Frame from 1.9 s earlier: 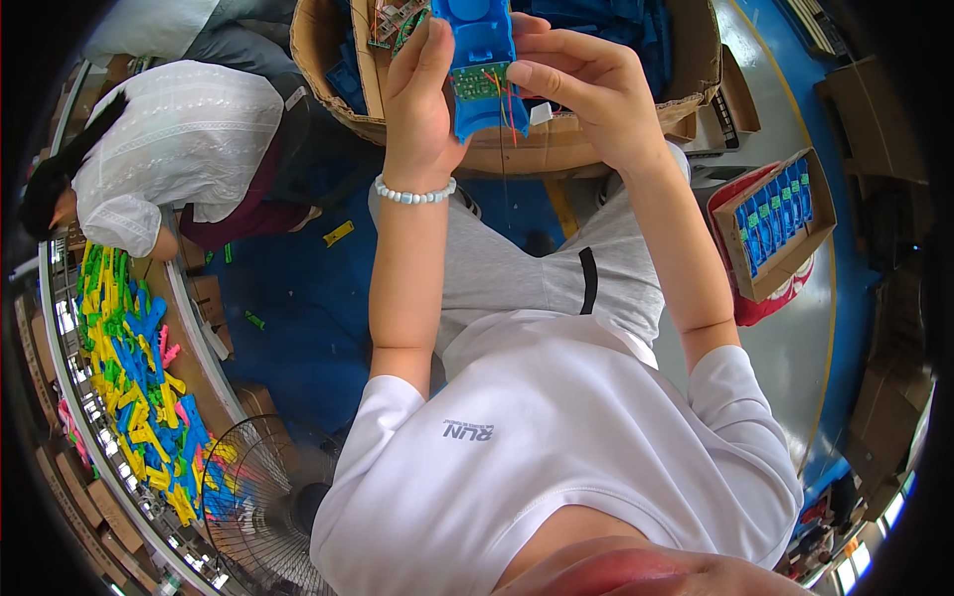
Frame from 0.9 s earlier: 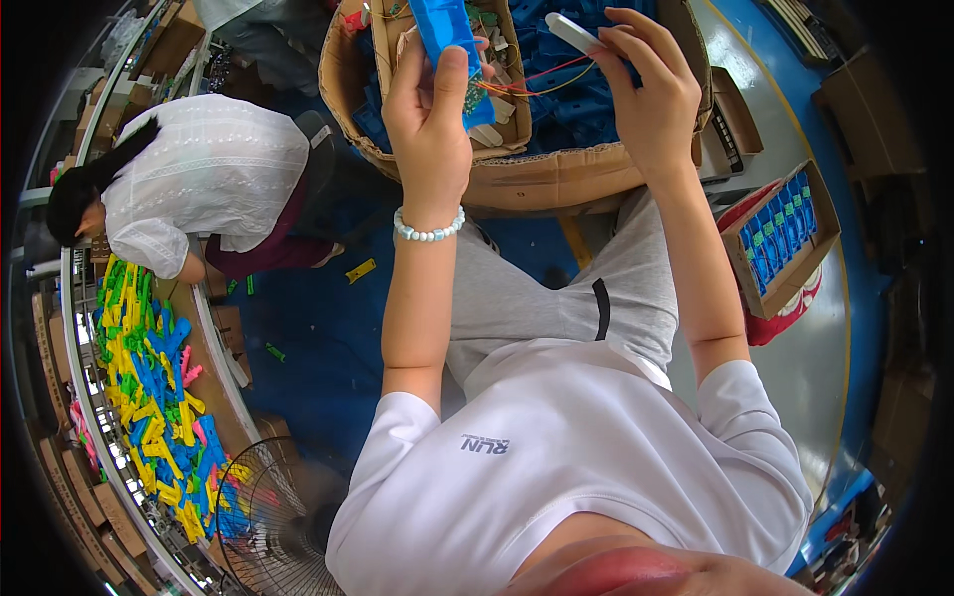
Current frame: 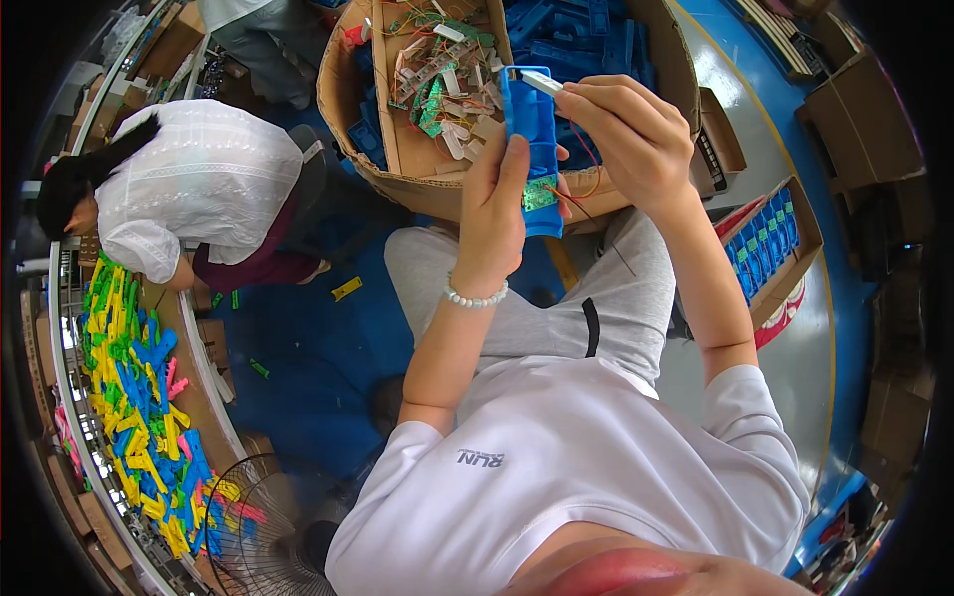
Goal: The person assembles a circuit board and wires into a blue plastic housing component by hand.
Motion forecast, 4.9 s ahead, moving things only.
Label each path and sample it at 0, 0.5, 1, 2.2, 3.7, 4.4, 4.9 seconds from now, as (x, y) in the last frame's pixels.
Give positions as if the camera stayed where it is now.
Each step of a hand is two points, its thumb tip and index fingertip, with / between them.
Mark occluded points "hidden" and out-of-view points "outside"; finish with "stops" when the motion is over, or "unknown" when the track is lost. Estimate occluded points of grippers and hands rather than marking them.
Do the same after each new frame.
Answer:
blue plastic housing: (531, 149) (563, 185) (565, 175) (551, 178) (511, 127) (580, 159) (625, 212)
green circuit board with wires: (538, 194) (554, 231) (561, 221) (546, 229) (521, 155) (577, 182) (697, 241)
left hand: (515, 133)/(549, 128) (558, 179)/(573, 171) (539, 151)/(584, 157) (536, 193)/(517, 171) (485, 109)/(525, 115) (556, 180)/(555, 138) (628, 206)/(648, 179)
right hand: (575, 130)/(567, 92) (580, 127)/(569, 86) (580, 118)/(568, 87) (545, 173)/(544, 141) (572, 242)/(571, 205) (586, 180)/(585, 145) (628, 211)/(653, 184)

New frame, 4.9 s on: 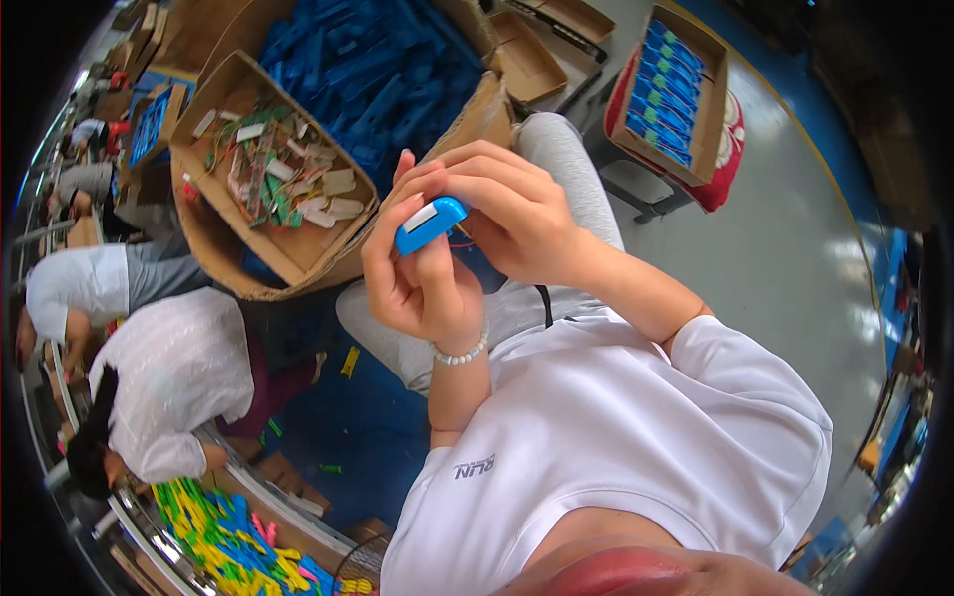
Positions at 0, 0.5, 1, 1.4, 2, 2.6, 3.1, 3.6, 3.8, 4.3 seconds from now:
blue plastic housing: (431, 228) (685, 134) (708, 44) (704, 49) (686, 45) (682, 46) (688, 45) hidden hidden hidden
green circuit board with wires: (573, 158) (672, 140) (699, 35) (695, 42) hidden hidden hidden hidden hidden hidden
left hand: (428, 222)/(421, 185) (603, 137)/(590, 96) (420, 136)/(410, 117) (428, 131)/(422, 113) (432, 135)/(426, 119) (435, 132)/(430, 119) (434, 135)/(432, 117) (440, 136)/(438, 120) (438, 139)/(438, 120) (448, 137)/(449, 118)
right hand: (450, 209)/(439, 178) (705, 118)/(725, 102) (722, 50)/(737, 61) (715, 54)/(738, 68) (701, 57)/(708, 73) (698, 60)/(706, 66) (706, 60)/(720, 61) (695, 76)/(704, 84) (693, 83)/(705, 95) (695, 98)/(704, 110)

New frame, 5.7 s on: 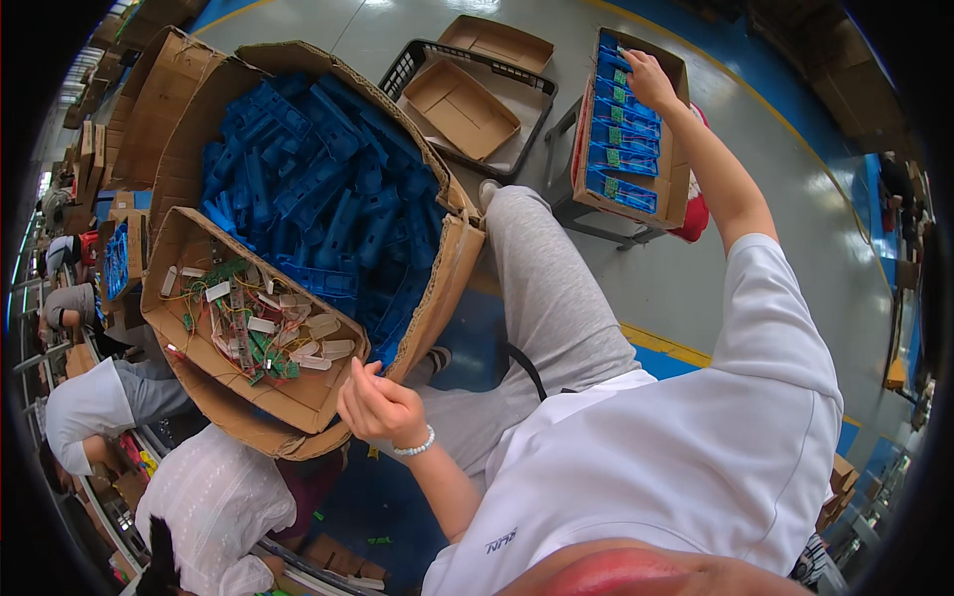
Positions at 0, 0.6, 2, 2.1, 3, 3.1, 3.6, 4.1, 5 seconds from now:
blue plastic housing: hidden hidden hidden hidden (349, 494) (355, 497) (375, 493) (306, 503) (261, 460)
green circuit board with wires: hidden hidden hidden hidden hidden hidden hidden (247, 372) (294, 403)
left hand: (366, 372)/(354, 352) (358, 377)/(346, 361) (410, 368)/(390, 370) (414, 373)/(394, 371) (337, 514)/(317, 473) (346, 518)/(326, 481) (363, 512)/(346, 479) (318, 490)/(282, 485) (287, 433)/(247, 433)
right hand: (629, 68)/(624, 53) (621, 60)/(613, 36) (329, 175)/(293, 171) (328, 170)/(297, 164) (312, 437)/(300, 454) (283, 383)/(272, 389) (301, 355)/(290, 350) (239, 371)/(234, 371) (300, 375)/(289, 366)

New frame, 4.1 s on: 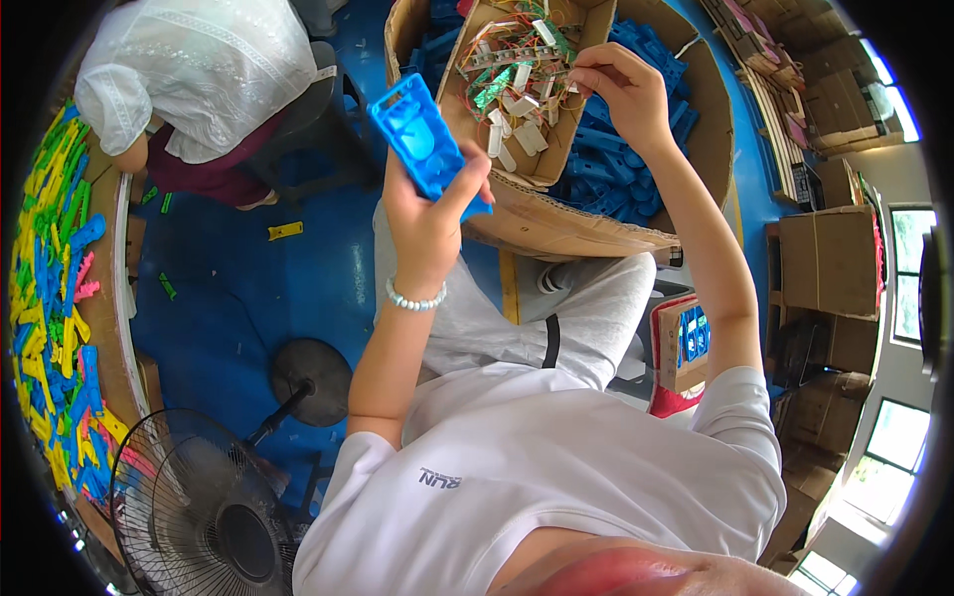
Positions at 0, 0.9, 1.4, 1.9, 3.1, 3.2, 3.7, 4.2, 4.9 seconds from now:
blue plastic housing: (425, 145) (609, 107) (632, 125) (626, 135) (644, 150) (641, 129) (629, 83) (659, 190) (644, 221)
green circuit board with wires: (574, 79) (661, 155) (613, 158) (617, 166) (637, 173) (636, 149) (615, 105) (647, 229) (625, 257)
left hand: (485, 161)/(443, 108) (660, 152)/(635, 100) (619, 94)/(625, 111) (608, 148)/(608, 86) (626, 148)/(634, 87) (636, 127)/(642, 58) (630, 82)/(628, 19) (653, 177)/(665, 170) (632, 196)/(667, 204)
right hand: (576, 72)/(574, 66) (674, 162)/(671, 150) (636, 155)/(631, 144) (636, 158)/(634, 152) (670, 170)/(675, 152) (683, 175)/(694, 150) (674, 180)/(681, 168) (722, 163)/(737, 161) (671, 169)/(677, 142)

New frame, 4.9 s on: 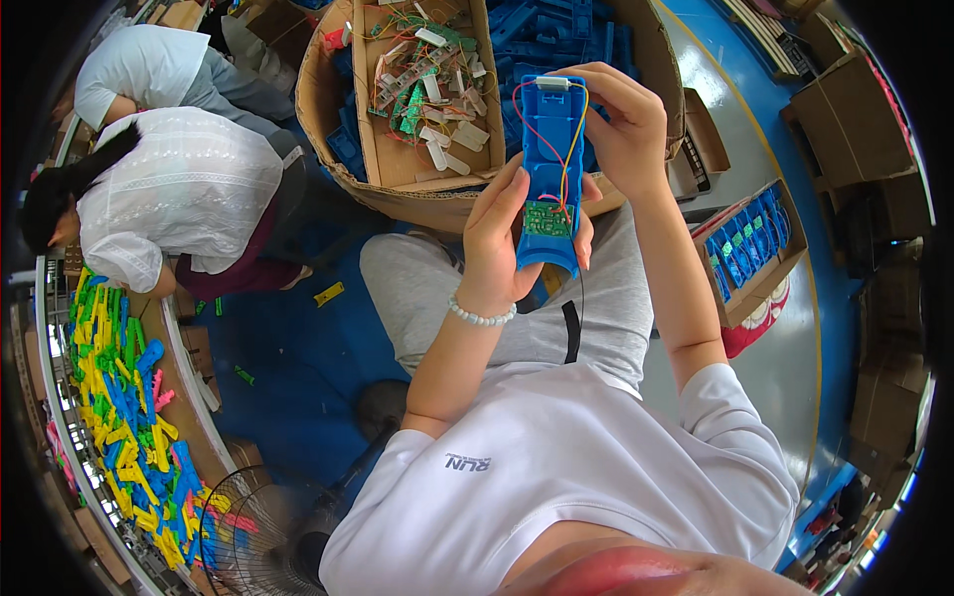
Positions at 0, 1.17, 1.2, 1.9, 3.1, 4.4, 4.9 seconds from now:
blue plastic housing: (552, 174) (532, 179) (533, 178) (528, 154) (653, 157) (672, 283) (747, 265)
green circuit board with wires: (547, 219) (529, 231) (529, 233) (537, 193) (645, 202) (648, 289) (747, 255)
left hand: (507, 160)/(564, 145) (506, 214)/(495, 182) (505, 211)/(494, 177) (506, 153)/(506, 120) (643, 172)/(635, 135) (678, 261)/(683, 262) (641, 220)/(645, 215)
right hand: (567, 104)/(551, 76) (527, 176)/(535, 121) (526, 174)/(535, 118) (553, 201)/(557, 185) (652, 210)/(662, 200) (691, 287)/(700, 251) (742, 303)/(757, 290)

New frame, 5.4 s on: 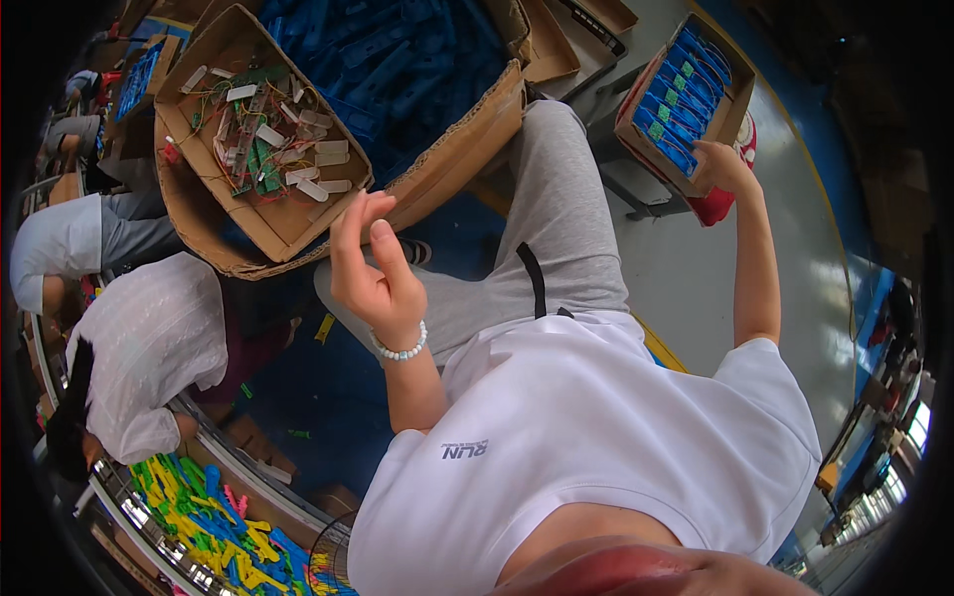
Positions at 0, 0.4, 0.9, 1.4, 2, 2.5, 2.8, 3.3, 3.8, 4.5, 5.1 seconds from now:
blue plastic housing: hidden hidden hidden (244, 262) (285, 339) (200, 283) (189, 237) (218, 220) (267, 183) (293, 179) (295, 186)
green circuit board with wires: hidden hidden hidden hidden hidden (231, 127) (248, 181) (289, 172) (304, 206) (322, 203) (324, 210)
left hand: (385, 217)/(371, 188) (344, 219)/(331, 206) (348, 225)/(330, 204) (247, 281)/(256, 228) (267, 354)/(263, 308) (220, 256)/(190, 255) (227, 218)/(198, 209) (249, 202)/(230, 198) (232, 211)/(262, 172) (291, 216)/(260, 182) (303, 218)/(267, 185)
right hand: (706, 164)/(693, 135) (461, 9)/(430, 5) (443, 30)/(434, 31) (316, 264)/(277, 278) (297, 134)/(292, 118) (237, 116)/(226, 116) (254, 164)/(237, 166) (304, 145)/(302, 137) (305, 187)/(305, 172) (326, 179)/(333, 162) (328, 187)/(334, 169)

